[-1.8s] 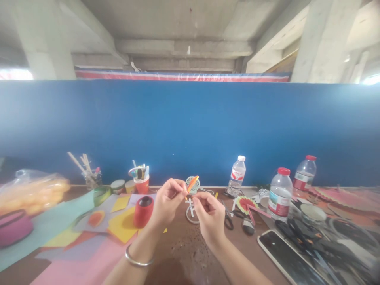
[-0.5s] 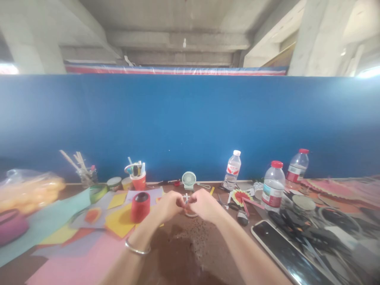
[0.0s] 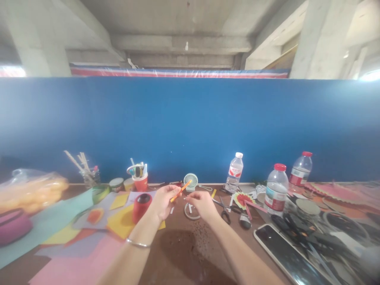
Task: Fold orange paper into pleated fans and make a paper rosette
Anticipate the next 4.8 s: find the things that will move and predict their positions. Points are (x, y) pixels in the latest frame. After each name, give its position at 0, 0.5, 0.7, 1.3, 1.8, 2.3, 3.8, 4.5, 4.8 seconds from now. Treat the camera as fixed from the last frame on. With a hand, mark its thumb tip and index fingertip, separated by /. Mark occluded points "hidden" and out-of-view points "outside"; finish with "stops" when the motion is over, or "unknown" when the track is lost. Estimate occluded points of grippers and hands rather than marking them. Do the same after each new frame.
orange pleated paper fan: (181, 191) (182, 191) (192, 196) (185, 196) (190, 218) (180, 198) (190, 188) (192, 189) (192, 192)
left hand: (182, 188)/(179, 192) (182, 187)/(179, 190) (188, 198)/(184, 199) (182, 197)/(180, 198) (182, 223)/(182, 219) (180, 195)/(177, 198) (182, 193)/(184, 195) (183, 190)/(182, 193) (187, 195)/(188, 202)
right hand: (188, 199)/(188, 203) (191, 200)/(191, 202) (192, 202)/(193, 205) (186, 207)/(187, 213) (191, 208)/(193, 212) (190, 211)/(190, 213) (188, 196)/(190, 199) (190, 195)/(191, 199) (192, 199)/(190, 199)

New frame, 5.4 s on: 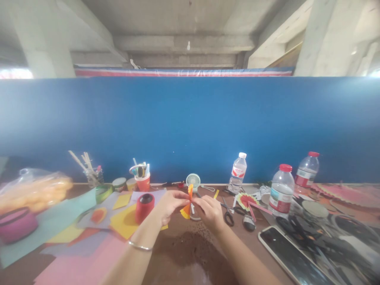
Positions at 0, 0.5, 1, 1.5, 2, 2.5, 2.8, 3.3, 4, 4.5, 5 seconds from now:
orange pleated paper fan: (189, 201) (189, 199) (187, 196) (187, 200) (194, 206) (201, 213) (201, 207) (191, 187) (192, 199) (196, 201) (198, 200)
left hand: (190, 202)/(190, 199) (190, 200)/(190, 198) (183, 197)/(184, 197) (183, 203)/(185, 204) (188, 210)/(192, 210) (196, 213)/(198, 214) (197, 209)/(197, 209) (186, 195)/(186, 195) (187, 204)/(191, 205) (193, 200)/(194, 199) (197, 200)/(194, 199)
right hand: (196, 203)/(191, 201) (195, 202)/(192, 202) (192, 204)/(189, 204) (195, 205)/(197, 211) (203, 199)/(201, 205) (207, 199)/(205, 203) (204, 200)/(204, 205) (199, 201)/(199, 204) (196, 199)/(197, 205) (202, 190)/(199, 195) (203, 190)/(199, 194)

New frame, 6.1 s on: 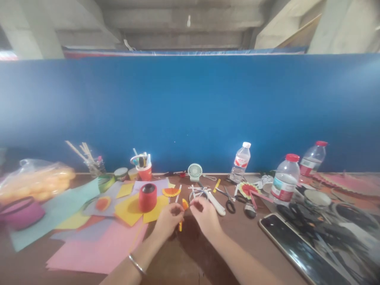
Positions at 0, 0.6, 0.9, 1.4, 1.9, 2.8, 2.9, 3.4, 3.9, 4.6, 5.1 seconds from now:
orange pleated paper fan: (183, 212) (187, 214) (188, 215) (189, 215) (187, 216) (187, 215) (187, 217) stops
right hand: (196, 206)/(192, 204) (189, 214)/(189, 214) (190, 213)/(190, 217) (192, 212)/(190, 212) (192, 214)/(189, 211) (193, 213)/(193, 213) (192, 214)/(193, 214) (193, 215)/(188, 215) (193, 213)/(192, 219) (193, 215)/(190, 216) (190, 221)/(191, 224)

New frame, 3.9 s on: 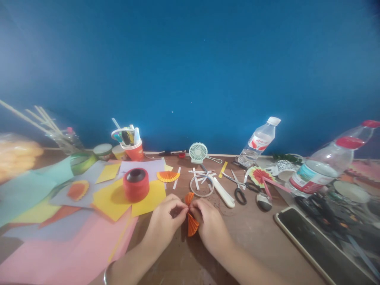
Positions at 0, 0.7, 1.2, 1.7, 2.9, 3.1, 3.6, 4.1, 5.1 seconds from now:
right hand: (194, 207)/(193, 215) (195, 210)/(192, 211) (190, 216)/(192, 221) (196, 214)/(195, 219) (201, 214)/(199, 215) (195, 213)/(194, 217) (199, 214)/(198, 217) (201, 217)/(200, 220) (198, 213)/(198, 217)

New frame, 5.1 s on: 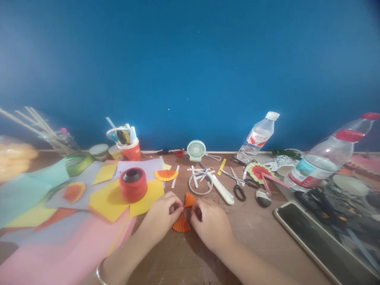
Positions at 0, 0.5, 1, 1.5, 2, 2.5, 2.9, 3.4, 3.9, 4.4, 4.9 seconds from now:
left hand: (180, 209)/(181, 213) (181, 207)/(182, 210) (184, 208)/(184, 206) (185, 206)/(183, 200) (185, 205)/(181, 198) (185, 206)/(181, 199) (185, 206)/(181, 202) (187, 210)/(190, 209) (188, 205)/(187, 211) (185, 202)/(185, 207) (182, 198)/(183, 200)
right hand: (197, 211)/(196, 215) (195, 212)/(193, 209) (192, 210)/(188, 208) (193, 210)/(188, 213) (193, 210)/(189, 208) (195, 205)/(190, 205) (199, 202)/(196, 205) (199, 204)/(193, 204) (197, 207)/(193, 201) (191, 210)/(186, 211) (193, 211)/(188, 210)

